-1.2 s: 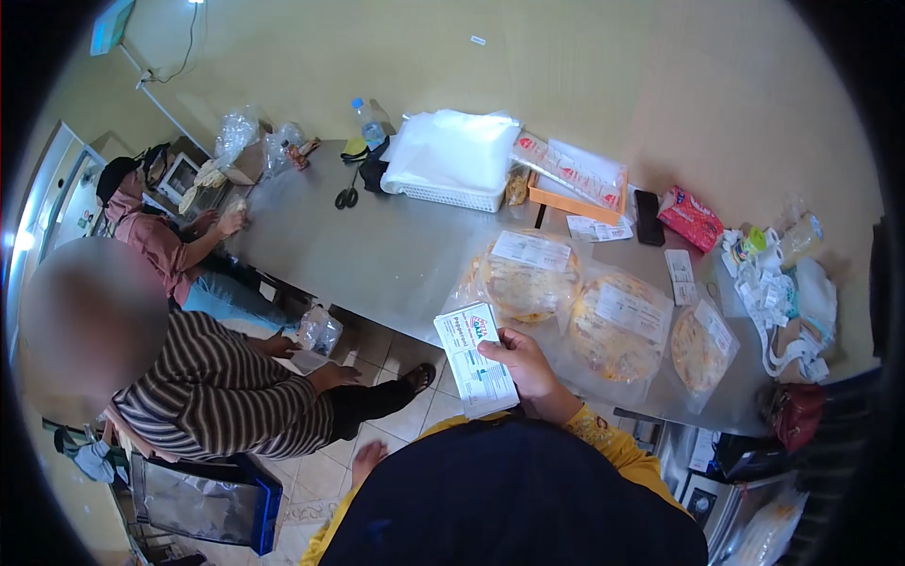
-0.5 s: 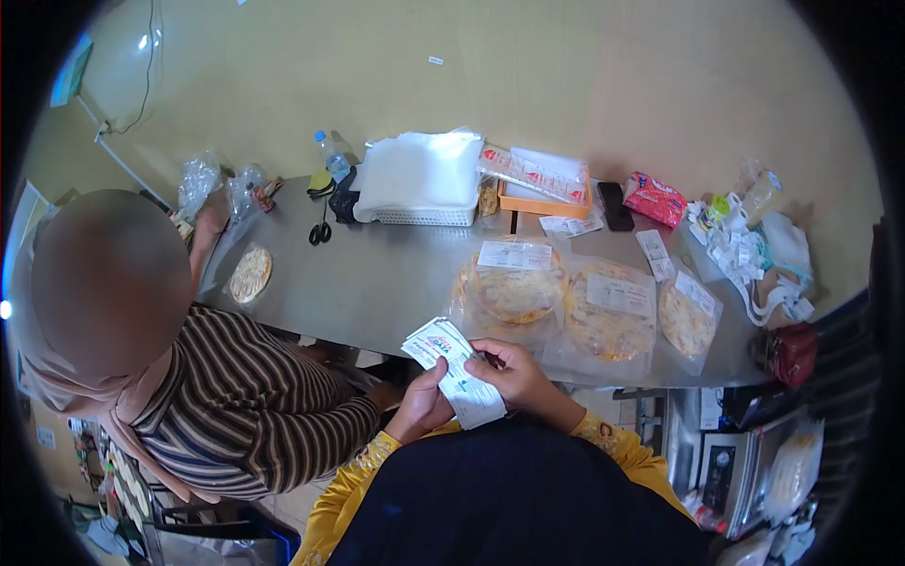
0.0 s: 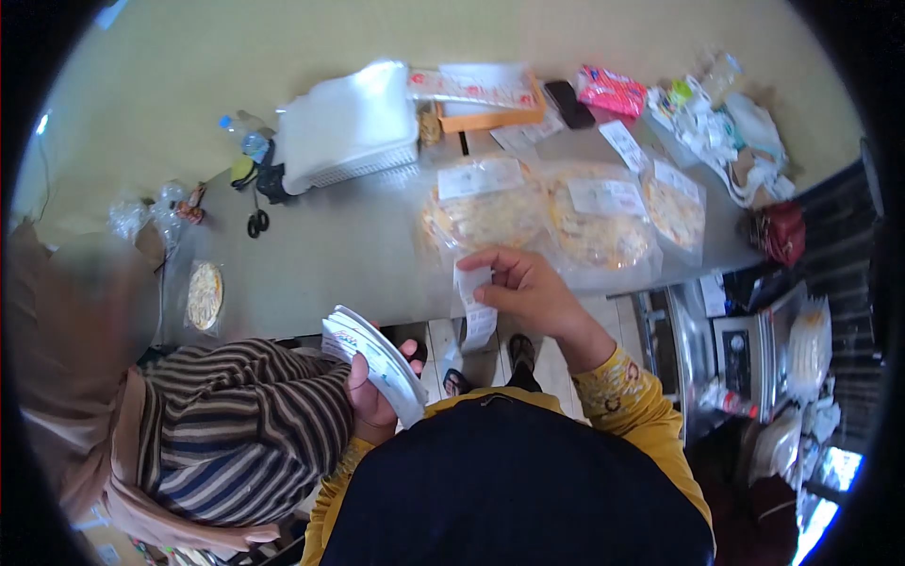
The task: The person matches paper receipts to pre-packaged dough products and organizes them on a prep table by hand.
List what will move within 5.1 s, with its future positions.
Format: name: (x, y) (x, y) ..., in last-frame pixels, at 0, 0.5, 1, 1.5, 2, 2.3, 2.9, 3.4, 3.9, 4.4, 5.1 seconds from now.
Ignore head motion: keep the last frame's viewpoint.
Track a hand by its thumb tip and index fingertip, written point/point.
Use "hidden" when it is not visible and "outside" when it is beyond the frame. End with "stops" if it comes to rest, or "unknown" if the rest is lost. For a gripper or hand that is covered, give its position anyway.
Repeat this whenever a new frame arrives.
stack of printed pizza labels: (376, 362) (418, 355) (467, 351) (478, 343) (464, 350) (434, 349) (382, 361) (398, 364) (436, 356) (420, 381) (392, 393)
narrow white strip of small stickers: (477, 304) (497, 327) (523, 328) (530, 324) (515, 345) (492, 349) (447, 354) (464, 351) (516, 340) (435, 348) (401, 362)
left hand: (354, 359)/(383, 325) (403, 352)/(444, 322) (457, 343)/(483, 313) (466, 330)/(486, 301) (449, 334)/(477, 314) (405, 334)/(449, 318) (346, 358)/(395, 332) (359, 352)/(411, 333) (397, 345)/(449, 325) (404, 376)/(422, 356) (380, 393)/(398, 377)
right hand: (480, 298)/(465, 275) (506, 331)/(486, 301) (519, 323)/(512, 302) (525, 315)/(520, 306) (515, 330)/(512, 322) (459, 341)/(459, 336) (384, 385)/(391, 380) (406, 392)/(418, 375) (437, 361)/(450, 352) (443, 372)/(447, 362) (411, 389)/(415, 377)

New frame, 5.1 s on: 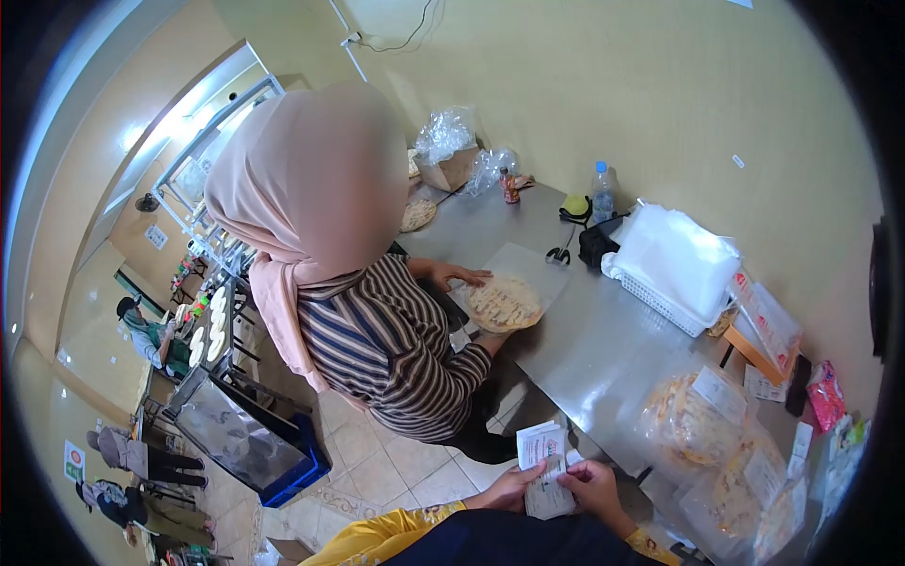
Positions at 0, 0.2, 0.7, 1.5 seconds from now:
stack of printed pizza labels: (544, 468) (531, 456) (506, 441) (506, 426)
narrow white strip of small stickers: (573, 458) (561, 444) (534, 432) (541, 423)
left hand: (541, 462)/(556, 463) (527, 446)/(544, 449) (505, 431)/(523, 436) (500, 415)/(528, 415)
right hand: (560, 480)/(568, 476) (546, 465)/(555, 462) (516, 448)/(526, 447) (517, 437)/(524, 435)

